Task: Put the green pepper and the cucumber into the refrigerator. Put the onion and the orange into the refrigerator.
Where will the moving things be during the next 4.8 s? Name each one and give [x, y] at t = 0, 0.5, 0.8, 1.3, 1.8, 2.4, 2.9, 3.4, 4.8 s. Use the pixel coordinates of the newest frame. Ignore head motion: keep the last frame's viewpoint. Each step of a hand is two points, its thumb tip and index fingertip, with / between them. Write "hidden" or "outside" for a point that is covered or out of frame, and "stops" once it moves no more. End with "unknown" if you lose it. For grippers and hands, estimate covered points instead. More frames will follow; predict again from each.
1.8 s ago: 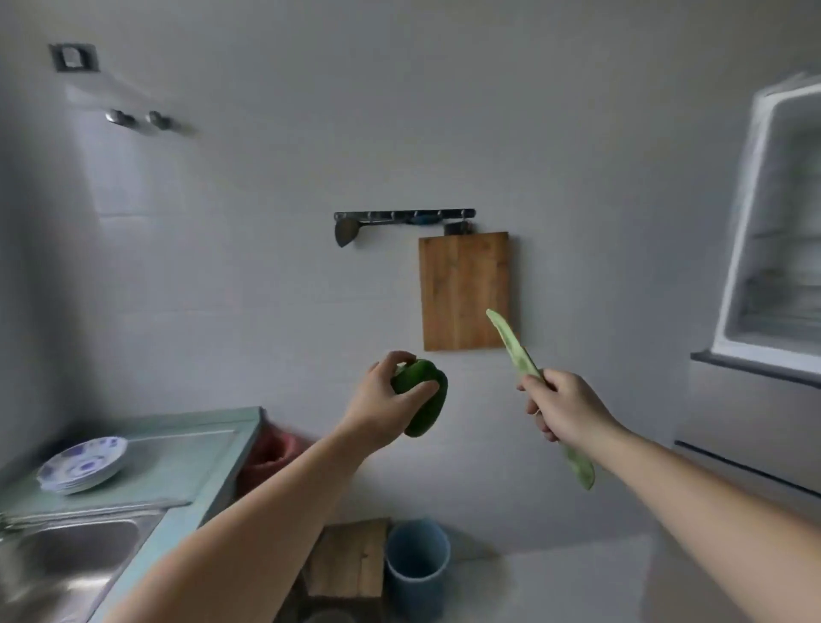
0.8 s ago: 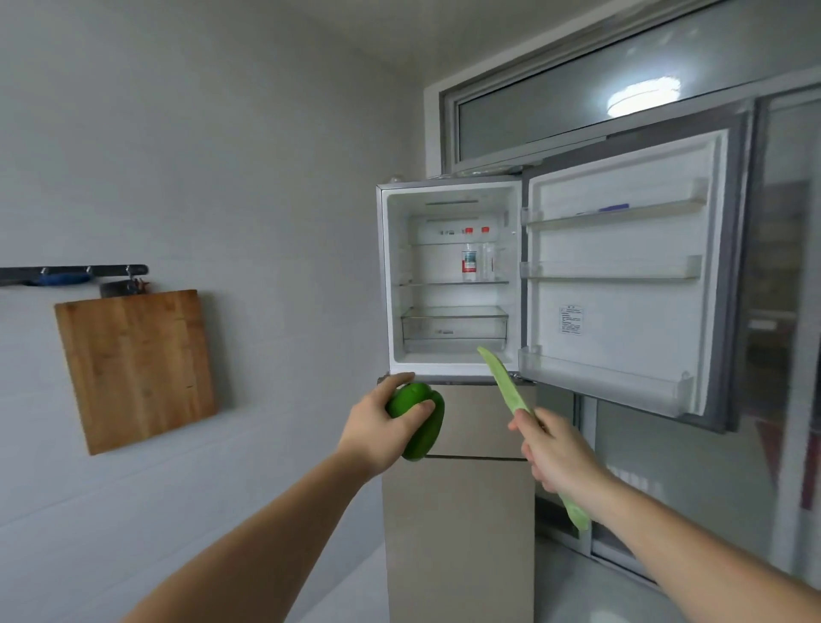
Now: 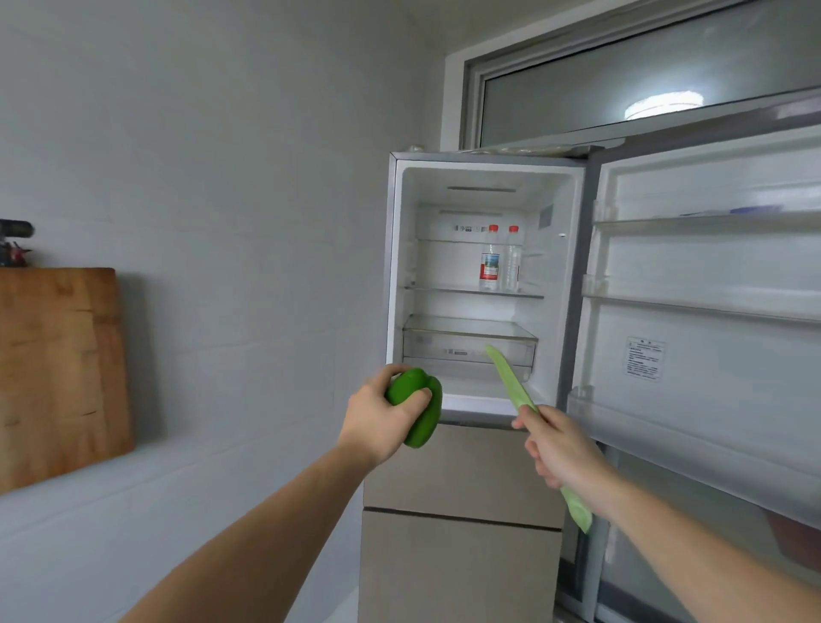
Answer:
green bell pepper: [416, 406] [422, 357] [433, 340] [435, 319] [441, 307] [442, 309] [437, 306] [433, 304] [414, 303]
long pale green cucumber: [536, 433] [504, 379] [490, 357] [475, 331] [465, 320] [457, 321] [457, 320] [447, 320] [442, 319]
left hand: [424, 388]/[416, 368] [425, 355]/[421, 339] [435, 338]/[425, 330] [442, 317]/[437, 316] [452, 316]/[447, 304] [444, 318]/[440, 301] [440, 315]/[433, 305] [431, 314]/[431, 311] [466, 358]/[469, 345]
right hand: [524, 407]/[515, 429] [497, 363]/[491, 377] [491, 348]/[477, 355] [480, 325]/[476, 337] [472, 321]/[467, 322] [464, 324]/[462, 324] [456, 320]/[460, 322] [445, 322]/[450, 324] [489, 356]/[503, 345]

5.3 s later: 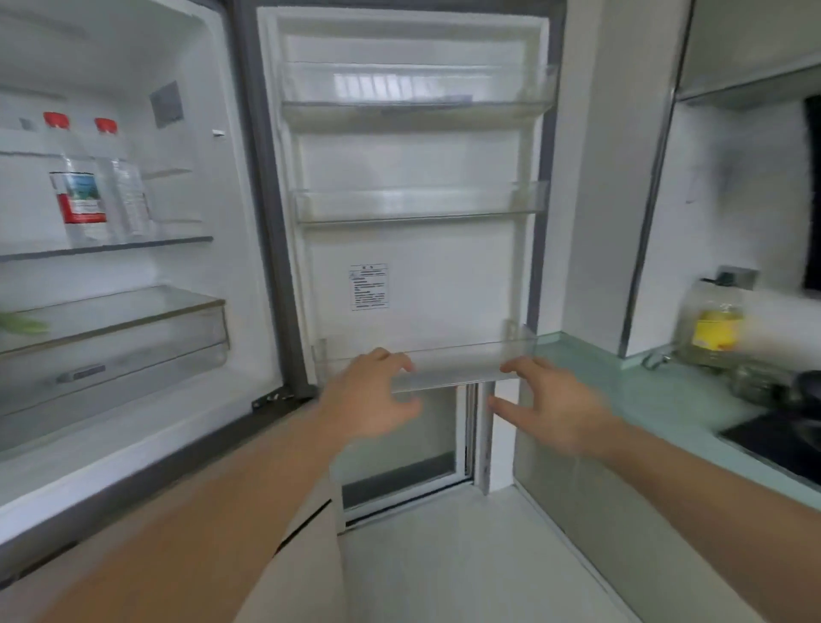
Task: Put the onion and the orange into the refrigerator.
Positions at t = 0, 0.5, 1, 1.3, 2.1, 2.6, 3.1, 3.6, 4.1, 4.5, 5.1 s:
left hand: [421, 400]/[416, 369] [703, 433]/[707, 395] outside unknown
right hand: [485, 395]/[497, 363] outside unknown

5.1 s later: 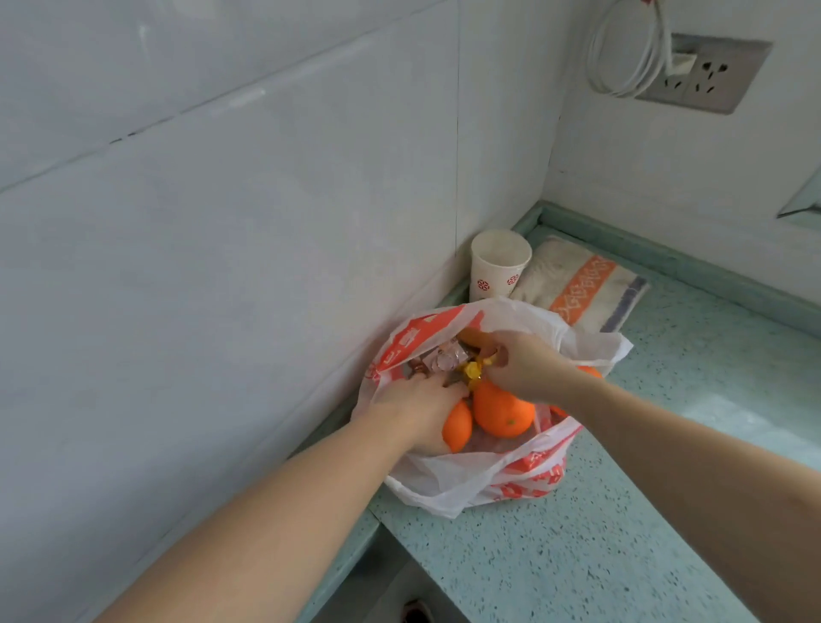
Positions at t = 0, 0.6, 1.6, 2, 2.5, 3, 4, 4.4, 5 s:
yellow-brown onion: [477, 339] [472, 325] [626, 303] [769, 311] outside hidden hidden hidden hidden
orange: [454, 424] [429, 364] [483, 294] [546, 262] outside hidden hidden hidden hidden
left hand: [463, 447]/[467, 395] [436, 393]/[437, 335] [523, 319]/[494, 260] [611, 221]/[569, 191] outside unknown
right hand: [490, 364]/[480, 354] [470, 347]/[467, 309] [595, 297]/[603, 264] [716, 308]/[745, 273] unknown

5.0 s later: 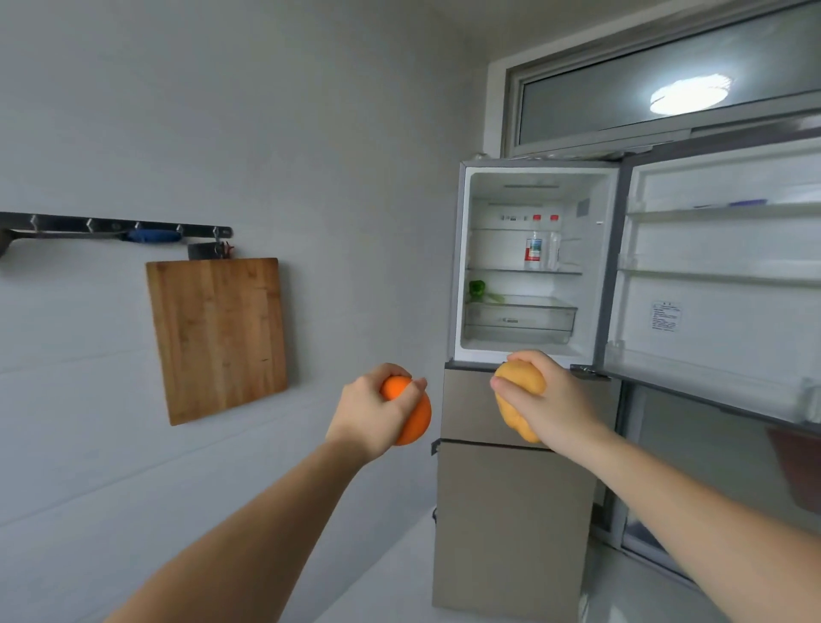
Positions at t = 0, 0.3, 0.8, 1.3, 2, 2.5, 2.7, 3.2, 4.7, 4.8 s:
yellow-brown onion: [521, 398] [533, 383] [557, 341] [551, 326] [513, 300] [514, 292] [502, 293] [476, 292] stops
orange: [403, 410] [424, 388] [487, 337] [498, 318] [483, 277] [497, 257] [499, 259] [495, 260] [484, 260] [484, 259]
left hand: [420, 376]/[413, 377] [438, 357]/[433, 357] [502, 312]/[496, 311] [509, 297]/[505, 297] [488, 280]/[483, 263] [503, 262]/[496, 245] [506, 260]/[500, 244] [499, 260]/[495, 246] [484, 247]/[484, 239] [485, 248]/[485, 240]
right hand: [493, 376]/[505, 356] [509, 358]/[519, 343] [545, 321]/[550, 313] [538, 309]/[543, 302] [508, 288]/[513, 283] [510, 283]/[513, 281] [498, 288]/[506, 282] [471, 291]/[476, 282] [480, 259]/[489, 251] [485, 259]/[494, 247]

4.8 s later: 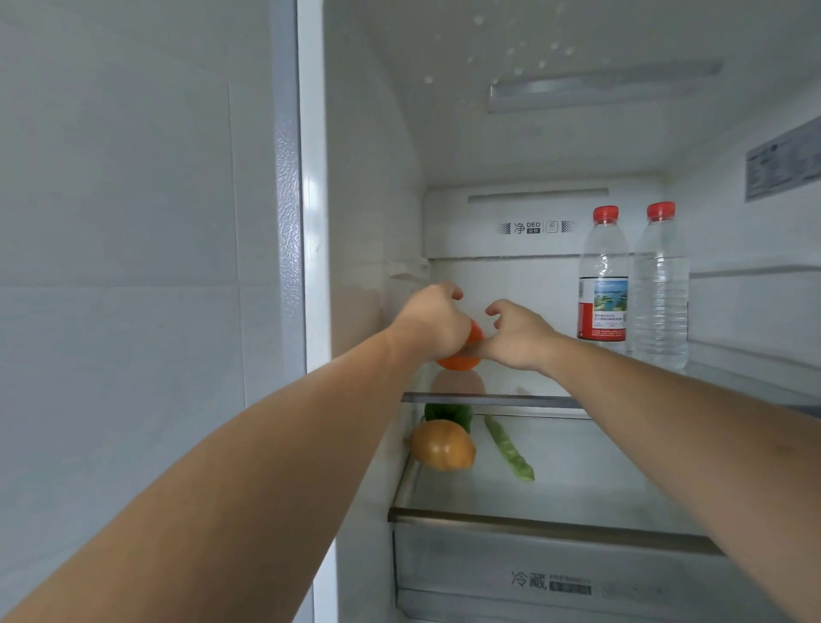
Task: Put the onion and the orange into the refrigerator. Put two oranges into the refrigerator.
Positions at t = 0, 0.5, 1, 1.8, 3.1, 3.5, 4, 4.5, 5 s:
left hand: [452, 315]/[455, 287] [548, 396]/[536, 350] outside/[648, 510] unknown
right hand: [456, 349]/[487, 306] [642, 374]/[642, 317] outside unknown

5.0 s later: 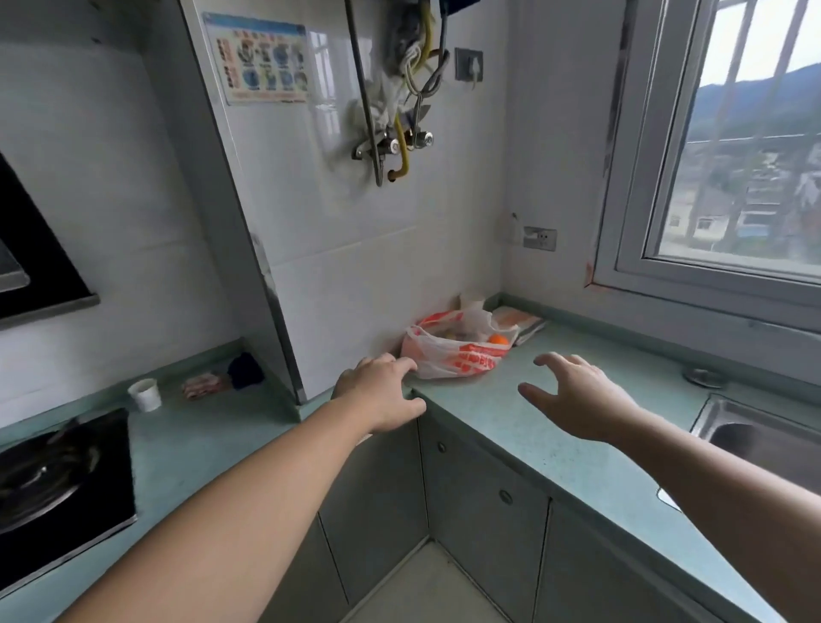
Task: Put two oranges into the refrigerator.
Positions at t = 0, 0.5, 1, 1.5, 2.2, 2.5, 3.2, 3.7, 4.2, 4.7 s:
orange: hidden hidden [459, 339] [459, 339] [461, 353] [450, 342] [461, 298] [492, 253] [511, 283] [704, 327]
orange: [498, 342] [498, 342] [498, 342] [498, 342] [498, 343] [484, 346] [497, 308] [542, 283] [565, 302] outside
left hand: [422, 398]/[417, 363] [432, 338]/[431, 320] [456, 322]/[454, 311] [456, 337]/[465, 329] [466, 364]/[466, 354] [459, 355]/[456, 338] [475, 309]/[468, 296] [509, 253]/[502, 249] [525, 297]/[529, 280] [728, 352]/[743, 329]
right hand: [515, 382]/[534, 353] [497, 335]/[513, 320] [498, 320]/[503, 311] [499, 323]/[495, 324] [489, 347]/[490, 331] [473, 344]/[484, 338] [486, 287]/[490, 292] [528, 257]/[531, 270] [537, 295]/[554, 292] [791, 321]/outside

